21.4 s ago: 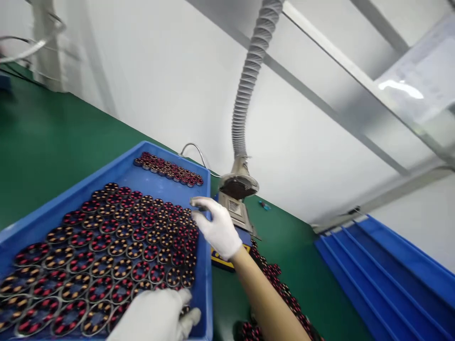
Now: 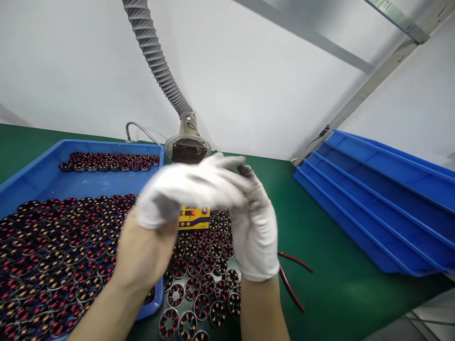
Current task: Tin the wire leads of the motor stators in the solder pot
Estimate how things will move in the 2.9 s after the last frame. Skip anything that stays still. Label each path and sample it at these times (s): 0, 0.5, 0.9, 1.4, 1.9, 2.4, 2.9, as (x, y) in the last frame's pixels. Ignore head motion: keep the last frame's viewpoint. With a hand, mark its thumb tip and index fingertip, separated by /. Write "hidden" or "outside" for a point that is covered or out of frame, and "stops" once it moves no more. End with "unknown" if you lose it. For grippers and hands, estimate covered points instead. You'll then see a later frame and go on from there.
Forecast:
round motor stator with copper windings and wire leads: hidden (245, 295) (245, 295) (246, 290) (229, 214) (152, 213) (175, 219)
right hand: (246, 191)/(243, 171) (74, 301)/(109, 263) outside/(53, 327) (256, 312)/(242, 295) (247, 220)/(242, 197) (183, 217)/(184, 196) (217, 200)/(207, 194)

